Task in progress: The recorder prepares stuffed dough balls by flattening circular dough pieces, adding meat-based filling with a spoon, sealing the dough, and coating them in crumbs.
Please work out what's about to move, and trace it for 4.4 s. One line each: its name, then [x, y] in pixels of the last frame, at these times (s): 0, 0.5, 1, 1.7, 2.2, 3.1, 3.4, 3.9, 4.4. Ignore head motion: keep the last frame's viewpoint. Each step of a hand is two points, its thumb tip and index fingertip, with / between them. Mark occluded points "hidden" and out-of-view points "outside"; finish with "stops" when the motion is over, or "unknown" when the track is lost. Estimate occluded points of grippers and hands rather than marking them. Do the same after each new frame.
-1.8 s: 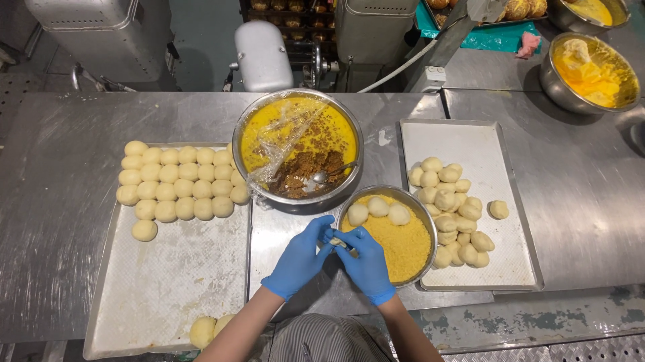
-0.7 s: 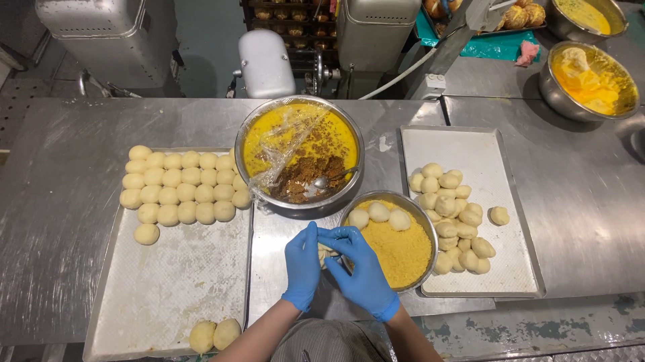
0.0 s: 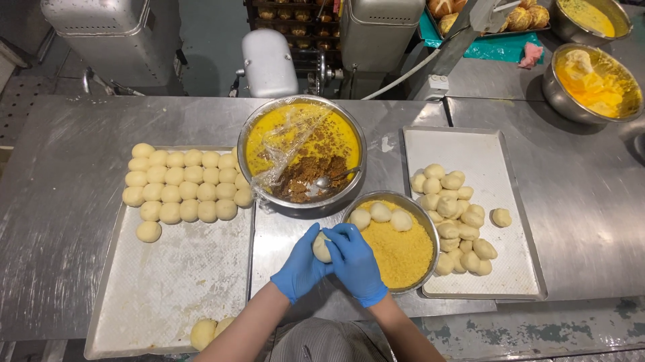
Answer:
stuffed dough ball: [322, 247] [323, 230] [323, 217] [337, 249] [323, 237] [359, 252] [376, 262] [379, 266] [379, 266]
stuffed dough ball: [360, 218] [360, 218] [360, 218] [360, 218] [360, 218] [360, 218] [360, 218] [366, 213] [373, 223]
left hand: [316, 224]/[337, 229] [308, 219]/[320, 211] [319, 213]/[323, 199] [321, 232]/[347, 225] [307, 225]/[323, 207] [316, 223]/[338, 211] [306, 229]/[319, 216] [363, 232]/[364, 213] [368, 221]/[371, 212]
right hand: [329, 243]/[325, 229] [330, 252]/[328, 223] [332, 269]/[342, 226] [344, 279]/[342, 260] [376, 271]/[397, 216] [379, 250]/[360, 230] [371, 262]/[383, 238] [381, 235]/[383, 226] [388, 237]/[394, 223]

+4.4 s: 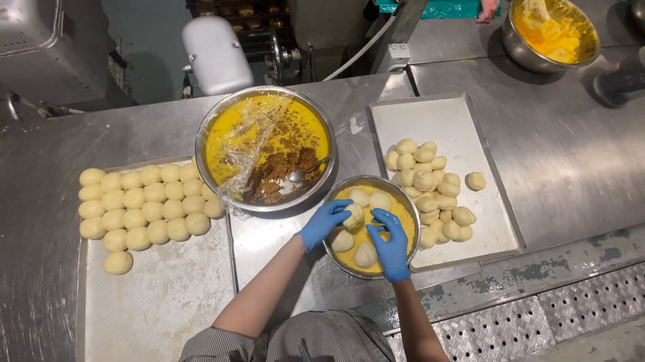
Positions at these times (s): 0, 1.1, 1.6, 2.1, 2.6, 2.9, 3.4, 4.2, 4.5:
stuffed dough ball: [353, 214] [351, 238] [347, 235] [351, 224] [345, 213] [342, 211] [328, 214] stops
round piece of dough: [198, 224] [198, 224] [198, 224] [198, 224] [198, 224] [198, 224] [226, 242] [271, 271] [275, 265]
left hand: [348, 213]/[350, 203] [353, 212]/[365, 221] [348, 210]/[358, 220] [347, 203]/[357, 204] [331, 213]/[332, 207] [338, 222]/[337, 212] [199, 235]/[205, 240] [264, 271]/[257, 260] [271, 265]/[266, 262]
right hand: [369, 228]/[373, 213] [356, 245]/[357, 236] [346, 255]/[347, 238] [375, 226]/[372, 209] [354, 221]/[352, 207] [354, 219]/[356, 208] [335, 239]/[340, 224] [283, 267]/[280, 252] [282, 261]/[285, 253]

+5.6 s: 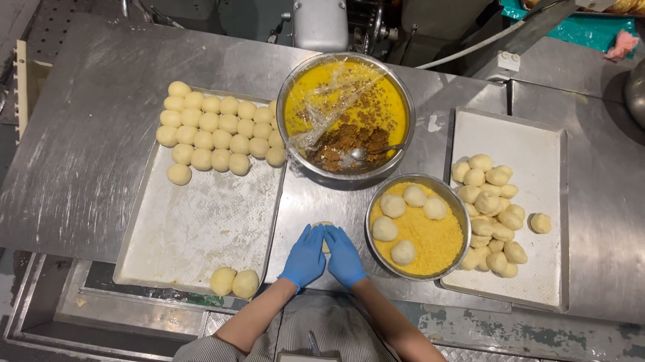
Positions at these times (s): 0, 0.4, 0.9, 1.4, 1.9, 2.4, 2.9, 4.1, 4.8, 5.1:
round piece of dough: [324, 237] [321, 248] [322, 243] [322, 234] [323, 237] [324, 252] [324, 252] [334, 259] [339, 236] [363, 252]
left hand: [318, 256]/[320, 230] [318, 252]/[322, 223] [317, 270]/[319, 234] [320, 280]/[319, 251] [321, 262]/[321, 237] [317, 253]/[318, 228] [315, 282]/[315, 252] [329, 237]/[324, 226] [320, 213]/[332, 209] [349, 225]/[348, 218]
right hand: [335, 256]/[324, 231] [331, 257]/[322, 228] [329, 265]/[324, 232] [324, 274]/[322, 249] [324, 262]/[327, 237] [325, 252]/[328, 229] [327, 279]/[332, 252] [334, 269]/[340, 249] [339, 255]/[355, 232] [367, 226]/[367, 220]

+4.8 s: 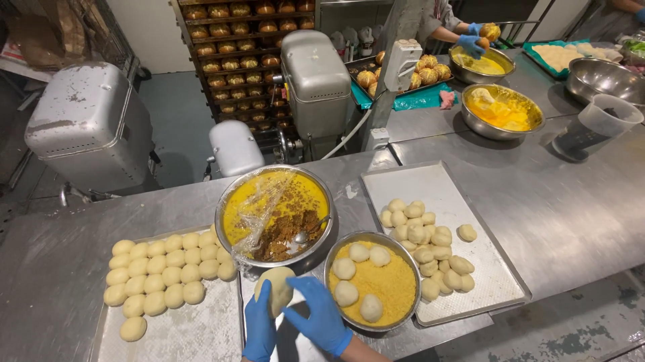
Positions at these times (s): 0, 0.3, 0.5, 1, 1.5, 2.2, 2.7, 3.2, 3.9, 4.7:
round piece of dough: [275, 290] [300, 293] [303, 296] [306, 283] [308, 277] [311, 264] [318, 272] [316, 257] [313, 301] [287, 288]
left hand: [266, 288]/[278, 282] [291, 284]/[291, 281] [285, 290]/[290, 284] [307, 282]/[302, 270] [308, 282]/[307, 272] [304, 265]/[307, 260] [305, 253]/[307, 249] [311, 250]/[312, 244] [269, 265]/[305, 257] [284, 297]/[295, 282]
right hand: [286, 311]/[293, 285] [304, 277]/[305, 273] [311, 285]/[314, 280] [328, 273]/[317, 269] [314, 263]/[316, 263] [329, 244]/[314, 248] [318, 248]/[319, 232] [327, 240]/[319, 239] [320, 294]/[317, 287] [280, 265]/[280, 234]

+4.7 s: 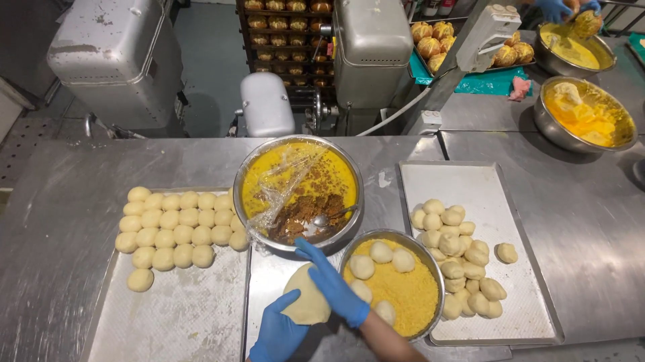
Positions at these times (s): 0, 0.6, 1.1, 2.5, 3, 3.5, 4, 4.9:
round piece of dough: [307, 295] [262, 281] [275, 278] [298, 215] [296, 220] [276, 238] [261, 251] [261, 254]
metal spoon: [331, 216] [325, 214] [310, 215] [315, 206] [301, 220] [328, 224] [323, 213] [333, 201]
left hand: [302, 300]/[315, 284] [251, 286]/[265, 274] [260, 281]/[276, 269] [281, 213]/[297, 196] [277, 221]/[290, 207] [272, 235]/[271, 220] [256, 250]/[255, 233] [257, 253]/[255, 235]
right hand: [304, 272]/[309, 237] [341, 211]/[342, 210] [321, 221]/[317, 216] [332, 232]/[326, 216] [323, 244]/[317, 227] [341, 221]/[346, 207] [385, 204]/[360, 199] [343, 202]/[345, 200]

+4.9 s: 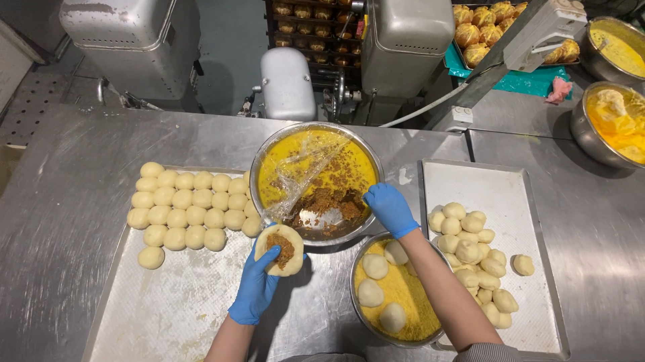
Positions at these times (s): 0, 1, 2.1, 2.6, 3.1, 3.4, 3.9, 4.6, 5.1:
round piece of dough: [279, 249] [281, 259] [330, 324] [333, 331] [325, 343] [336, 327] [349, 313] [352, 320] [355, 324]
left hand: [276, 249]/[274, 228] [278, 262]/[278, 237] [325, 324]/[329, 292] [327, 330]/[335, 287] [329, 321]/[324, 291] [326, 321]/[339, 307] [333, 314]/[335, 305] [347, 335]/[352, 311] [348, 328]/[351, 293]
right hand: [367, 201]/[369, 199] [359, 260]/[364, 240] [351, 321]/[345, 299] [347, 329]/[344, 312] [339, 346]/[336, 332] [353, 331]/[355, 308] [360, 329]/[360, 313] [361, 327]/[365, 308] [358, 337]/[363, 330]

